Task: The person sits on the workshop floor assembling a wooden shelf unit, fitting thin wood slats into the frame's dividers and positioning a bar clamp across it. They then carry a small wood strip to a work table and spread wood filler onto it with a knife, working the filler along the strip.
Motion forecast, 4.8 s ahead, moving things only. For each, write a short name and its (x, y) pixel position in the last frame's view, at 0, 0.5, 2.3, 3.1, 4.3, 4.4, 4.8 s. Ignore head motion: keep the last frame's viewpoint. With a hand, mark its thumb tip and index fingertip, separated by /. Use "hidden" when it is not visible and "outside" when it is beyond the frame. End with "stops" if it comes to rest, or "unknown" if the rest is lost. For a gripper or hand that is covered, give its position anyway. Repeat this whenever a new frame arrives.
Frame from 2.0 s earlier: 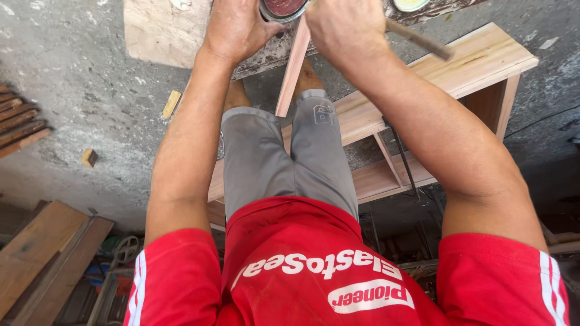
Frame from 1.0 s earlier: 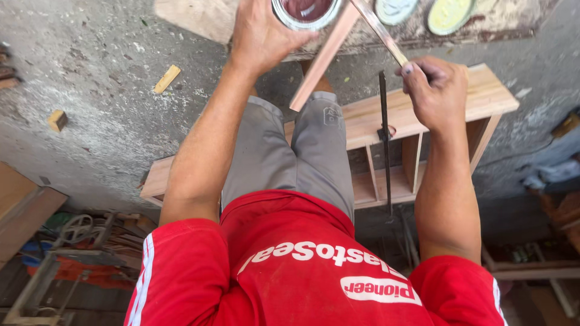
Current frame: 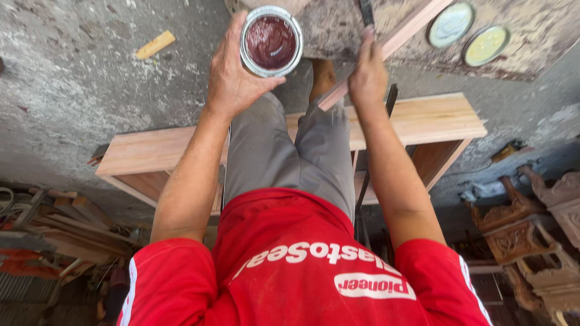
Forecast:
open can of dark red filler: (271, 42) (272, 39) hidden outside hidden hidden hidden
thin wooden stirring stick: (359, 15) (353, 19) (415, 59) (296, 24) (270, 44) (268, 46) (268, 38)
metal putty knife: (366, 13) (367, 17) hidden hidden (315, 10) hidden hidden
left hand: (282, 81)/(240, 11) (280, 79)/(240, 9) (411, 7)/(400, 1) (289, 50)/(288, 63) (271, 58)/(264, 34) (268, 57)/(263, 35) (253, 62)/(259, 31)
right hand: (364, 56)/(372, 18) (363, 63)/(364, 31) (425, 42)/(420, 41) (362, 20)/outside (348, 32)/(340, 7) stops

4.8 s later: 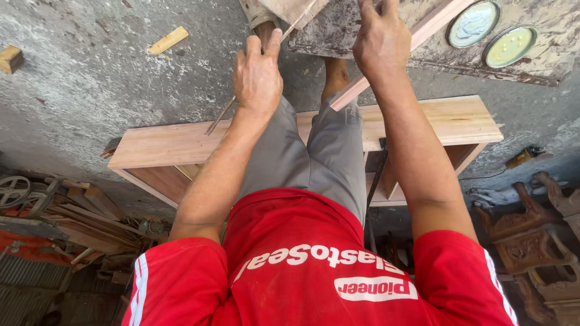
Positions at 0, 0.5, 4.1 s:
left hand: (267, 62)/(274, 31) (275, 56)/(281, 35) (276, 62)/(275, 52)
right hand: (363, 29)/(356, 6) (370, 28)/(367, 17) (390, 5)/(389, 9)

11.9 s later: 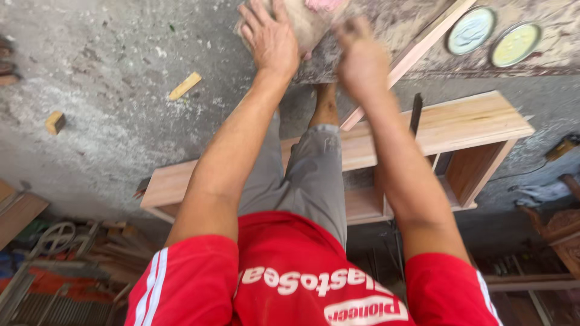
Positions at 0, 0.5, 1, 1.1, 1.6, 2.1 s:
metal putty knife: hidden (326, 26) (324, 26) (323, 26) (320, 26) (345, 1)
plywood mixing board: (304, 20) (301, 30) (303, 40) (301, 27) (301, 11) (300, 13)
left hand: (305, 52)/(279, 18) (290, 36)/(276, 10) (305, 57)/(271, 2) (301, 51)/outside (298, 48)/outside (301, 58)/outside
right hand: (349, 54)/(340, 40) (343, 58)/(339, 40) (342, 51)/(340, 40) (338, 51)/(334, 40) (334, 54)/(333, 36) (353, 42)/(340, 12)

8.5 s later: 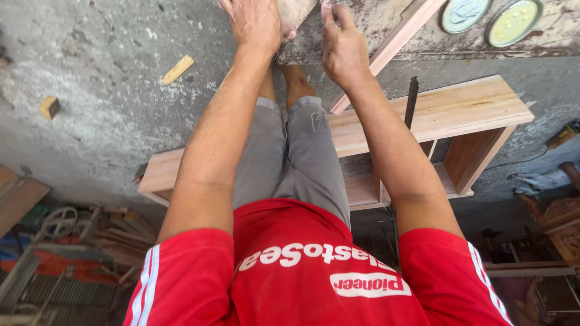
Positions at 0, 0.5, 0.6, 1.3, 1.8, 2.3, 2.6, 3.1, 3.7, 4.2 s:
metal putty knife: (326, 9) (314, 47) (312, 53) (299, 92) (279, 170) (285, 230) (304, 228) (386, 254) (468, 246) (569, 229)
plywood mixing board: hidden hidden (260, 3) outside outside (559, 113) (465, 186) (492, 257) outside outside
right hand: (334, 16)/outside (313, 18)/outside unknown

